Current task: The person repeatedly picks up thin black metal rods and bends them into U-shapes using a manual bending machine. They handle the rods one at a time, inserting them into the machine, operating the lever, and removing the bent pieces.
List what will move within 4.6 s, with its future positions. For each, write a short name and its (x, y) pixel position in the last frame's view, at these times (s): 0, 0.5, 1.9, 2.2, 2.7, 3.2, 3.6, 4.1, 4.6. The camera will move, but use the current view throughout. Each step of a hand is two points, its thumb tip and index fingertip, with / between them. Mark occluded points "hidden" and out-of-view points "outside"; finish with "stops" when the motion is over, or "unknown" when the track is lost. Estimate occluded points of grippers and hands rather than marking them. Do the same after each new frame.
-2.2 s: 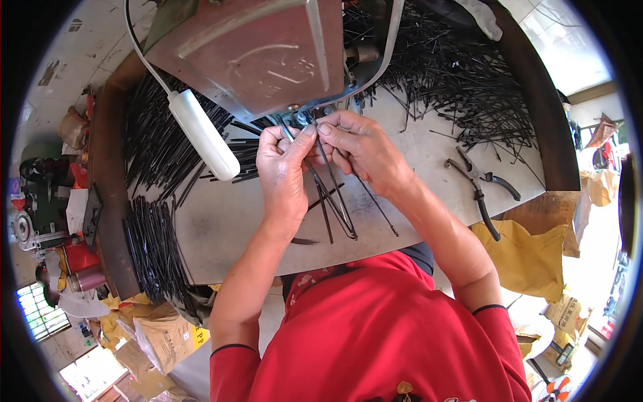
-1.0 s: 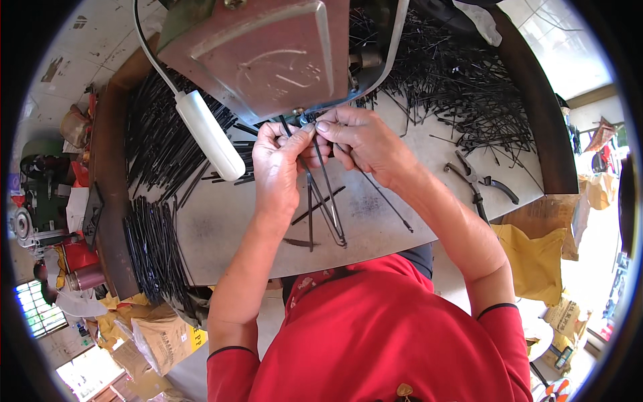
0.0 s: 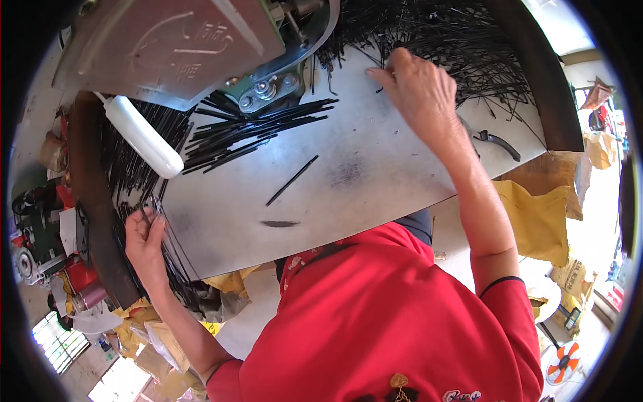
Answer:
short black metal strut: hidden (242, 165) (258, 108) (258, 108) (259, 108) (258, 108) (257, 109) (255, 100) (291, 134)
short thin hooked wire: hidden (388, 93) (281, 99) (280, 98) (280, 98) (280, 99) (279, 100) (279, 99) (291, 117)
left hand: (158, 216)/(146, 208) (244, 174)/(241, 166) (259, 104)/(259, 91) (259, 106)/(259, 92) (260, 107)/(259, 92) (259, 107)/(259, 92) (260, 107)/(258, 91) (253, 107)/(257, 91) (273, 109)/(275, 106)
right hand: (376, 71)/(396, 72) (411, 106)/(410, 103) (294, 107)/(293, 97) (300, 107)/(296, 99) (295, 109)/(294, 98) (293, 110)/(293, 98) (292, 110)/(291, 98) (296, 111)/(294, 102) (306, 124)/(298, 107)

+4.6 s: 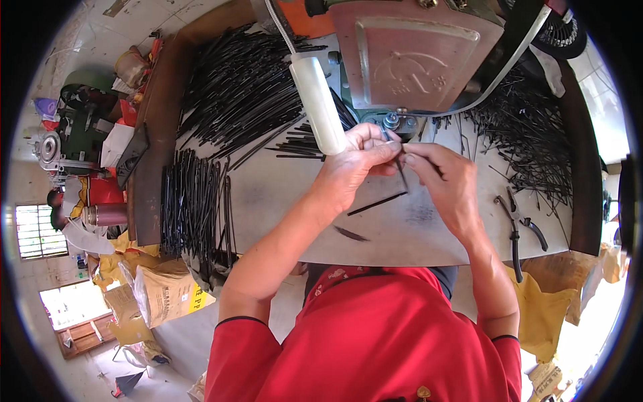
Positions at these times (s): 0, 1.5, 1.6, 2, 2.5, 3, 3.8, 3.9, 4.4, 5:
short black metal strut: (399, 166) hidden hidden hidden hidden (407, 153) (404, 152) (403, 152) (404, 151) (410, 153)
long black metal rib: hidden hidden hidden (313, 164) (352, 173) (356, 175) (364, 177) (369, 178) (373, 178) (352, 178)
left hand: (396, 140)/(394, 138) (314, 104)/(308, 94) (322, 110)/(322, 99) (335, 112)/(334, 93) (372, 127)/(372, 113) (377, 128)/(376, 116) (379, 131)/(380, 118) (380, 132)/(380, 119) (383, 133)/(380, 118) (376, 129)/(373, 127)
right hand: (413, 164)/(411, 147) (402, 177)/(412, 176) (402, 177)/(411, 175) (394, 151)/(392, 154) (400, 142)/(393, 139) (403, 136)/(398, 134) (400, 138)/(396, 133) (399, 139)/(396, 134) (400, 141)/(398, 134) (403, 135)/(399, 144)

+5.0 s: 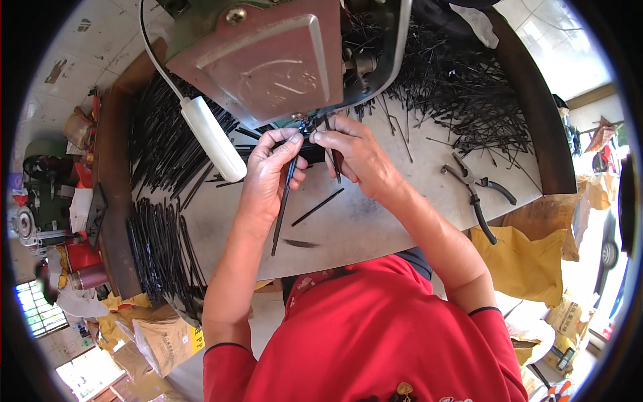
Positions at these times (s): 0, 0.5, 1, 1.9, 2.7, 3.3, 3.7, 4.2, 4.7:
short black metal strut: (334, 151) (336, 164) (337, 155) (349, 155) (344, 124) (344, 121) (339, 118) hidden hidden
long black metal rib: (286, 191) (316, 188) (314, 189) (316, 190) (272, 136) (273, 137) (275, 129) (293, 125) (274, 199)
left hand: (296, 138)/(295, 136) (320, 183)/(313, 163) (316, 189)/(314, 166) (314, 189)/(318, 173) (269, 138)/(257, 134) (269, 135)/(264, 137) (269, 131)/(260, 129) (239, 132)/(248, 127) (254, 139)/(260, 134)
right hand: (322, 136)/(322, 146) (309, 155)/(313, 147) (324, 159)/(321, 148) (345, 162)/(344, 153) (362, 118)/(350, 122) (361, 115)/(351, 117) (361, 101)/(346, 112) (369, 127)/(364, 131) (455, 130)/(454, 123)

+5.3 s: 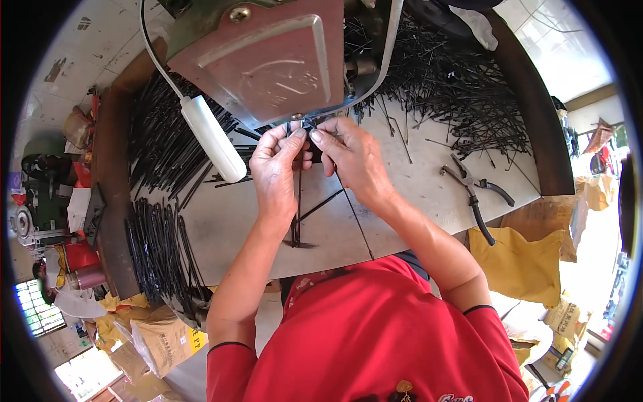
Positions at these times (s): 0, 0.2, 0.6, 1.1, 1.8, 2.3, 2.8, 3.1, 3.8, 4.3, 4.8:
long black metal rib: (298, 191) (299, 191) (300, 192) (298, 192) (327, 201) (329, 187) (337, 182) (327, 190) (322, 195) (319, 198) (276, 224)
long thin black wire: (348, 197) (346, 195) (345, 196) (349, 194) (358, 200) (364, 186) (361, 184) (351, 194) (347, 198) (346, 200) (282, 230)
left hand: (300, 131)/(299, 128) (302, 131)/(301, 127) (301, 129)/(300, 126) (301, 127)/(301, 126) (315, 142)/(308, 147) (312, 131)/(306, 135) (311, 132)/(306, 138) (310, 129)/(300, 135) (309, 135)/(297, 141) (306, 134)/(293, 138) (272, 172)/(260, 171)
right hand: (319, 135)/(320, 141) (320, 132)/(319, 139) (319, 131)/(316, 138) (315, 128)/(314, 137) (331, 148)/(322, 153) (327, 135)/(321, 144) (329, 135)/(320, 142) (322, 138)/(315, 144) (324, 142)/(317, 150) (322, 141)/(313, 147) (332, 175)/(319, 175)

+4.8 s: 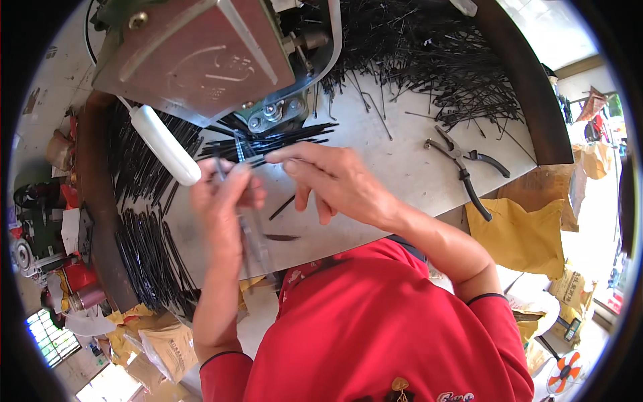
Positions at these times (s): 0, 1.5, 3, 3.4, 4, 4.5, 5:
long black metal rib: (249, 221) (171, 251) (171, 251) (171, 251) hidden hidden hidden
short black metal strut: hidden (262, 127) (268, 127) (267, 127) (266, 120) (262, 123) (295, 165)
short thin hooked wire: hidden (285, 122) (284, 125) (282, 124) (282, 122) (282, 124) (296, 157)
left hand: (238, 167)/(228, 168) (264, 126)/(261, 112) (264, 130)/(266, 115) (265, 130)/(266, 115) (258, 131)/(262, 112) (255, 129)/(258, 115) (281, 151)/(278, 147)
right hand: (302, 162)/(289, 163) (300, 133)/(304, 127) (296, 136)/(296, 126) (295, 136)/(292, 125) (291, 131)/(297, 130) (295, 129)/(288, 127) (306, 156)/(300, 147)

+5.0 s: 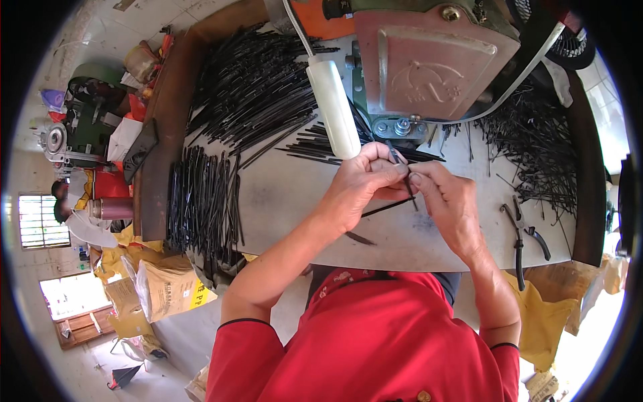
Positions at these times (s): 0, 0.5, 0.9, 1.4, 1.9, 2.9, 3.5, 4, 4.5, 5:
short black metal strut: (406, 181) (447, 201) (436, 183) (413, 160) stops
short thin hooked wire: (410, 175) (444, 195) (423, 179) (404, 141) stops
left hand: (402, 164)/(397, 159) (306, 125)/(305, 118) (299, 113)/(296, 106) (386, 137)/(388, 122) stops
right hand: (418, 178)/(415, 167) (449, 199)/(455, 169) (429, 192)/(429, 188) (413, 148)/(405, 145) (414, 148)/(407, 145) (410, 149)/(407, 142) (409, 147)/(406, 142) (411, 145)/(412, 148) (414, 143)/(407, 141) (412, 143)/(406, 145)

